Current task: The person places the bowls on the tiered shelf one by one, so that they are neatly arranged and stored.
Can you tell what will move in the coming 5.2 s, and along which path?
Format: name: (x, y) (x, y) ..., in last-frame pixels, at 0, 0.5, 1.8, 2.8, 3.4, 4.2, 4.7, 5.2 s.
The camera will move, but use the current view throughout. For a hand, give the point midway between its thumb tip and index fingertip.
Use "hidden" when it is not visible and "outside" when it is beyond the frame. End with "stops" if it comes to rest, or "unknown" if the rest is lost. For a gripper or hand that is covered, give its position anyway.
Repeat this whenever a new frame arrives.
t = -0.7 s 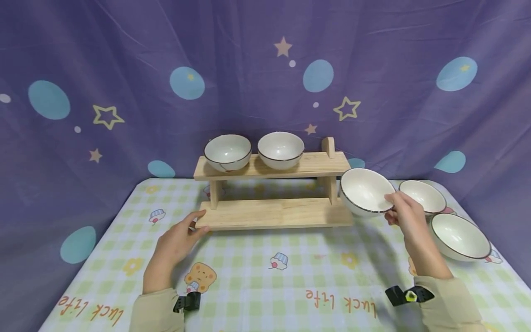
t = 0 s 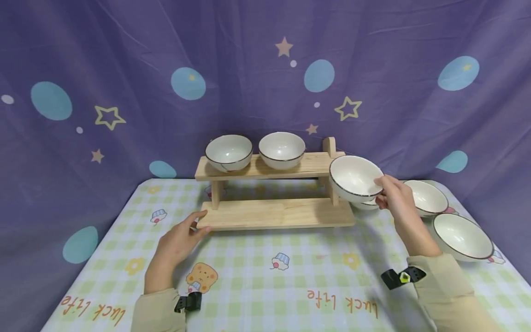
white bowl with dark rim: (357, 179) (347, 167) (332, 150) stops
right hand: (369, 184) (358, 171) (342, 153) (346, 152) (359, 159) (385, 185) (386, 195) (381, 195)

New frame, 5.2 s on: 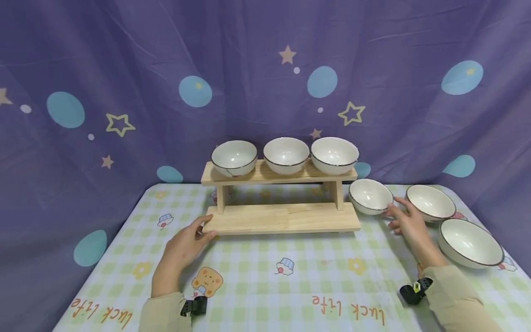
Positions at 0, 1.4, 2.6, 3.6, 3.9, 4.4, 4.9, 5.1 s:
white bowl with dark rim: (371, 196) (371, 197) (380, 196) (373, 208) (367, 209) (353, 214) (337, 216) (328, 217)
right hand: (386, 199) (385, 198) (397, 200) (393, 208) (386, 210) (372, 213) (355, 213) (346, 213)

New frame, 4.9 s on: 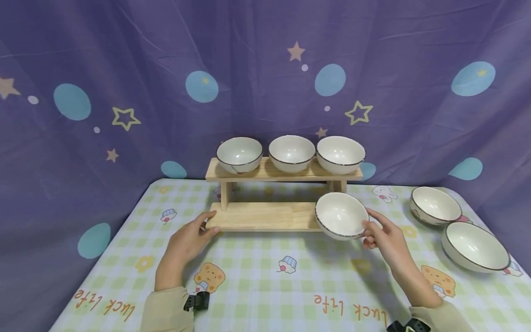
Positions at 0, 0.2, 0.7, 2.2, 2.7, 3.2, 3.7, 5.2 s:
white bowl with dark rim: (342, 216) (334, 217) (313, 218) (259, 210) (250, 205) (242, 204) stops
right hand: (359, 213) (351, 213) (330, 214) (274, 207) (265, 203) (256, 201) (255, 200) (297, 218)

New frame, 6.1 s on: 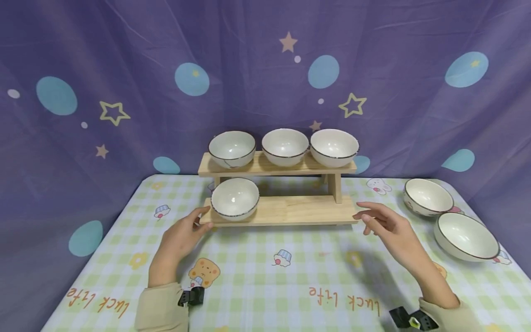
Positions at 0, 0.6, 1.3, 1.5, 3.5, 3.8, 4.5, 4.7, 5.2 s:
white bowl with dark rim: (466, 237) (466, 237) (466, 237) (466, 237) hidden (467, 238) (471, 234) (470, 232) (457, 226)
right hand: (355, 209) (402, 204) (452, 209) (469, 214) unknown

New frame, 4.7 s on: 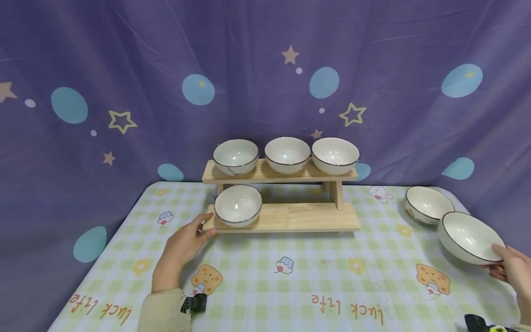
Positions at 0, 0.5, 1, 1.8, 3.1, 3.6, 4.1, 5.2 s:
white bowl with dark rim: (471, 238) (458, 233) (445, 230) (424, 228) (383, 226) (370, 226) (355, 225) (329, 221)
right hand: (485, 247) (472, 234) (453, 228) (438, 226) (393, 223) (380, 224) (366, 223) (340, 222)

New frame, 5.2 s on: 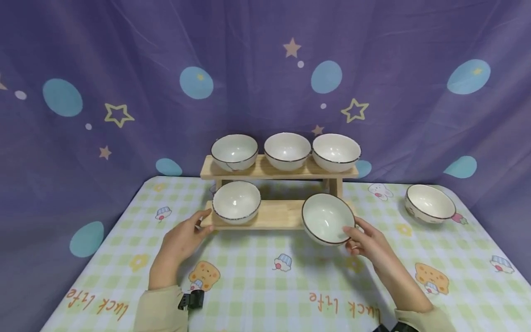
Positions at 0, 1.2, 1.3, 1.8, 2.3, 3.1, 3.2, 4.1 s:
white bowl with dark rim: (329, 219) (297, 203) (295, 203) (291, 203) stops
right hand: (339, 220) (305, 206) (303, 206) (300, 204) (299, 205) (300, 206) (301, 207) (326, 201)

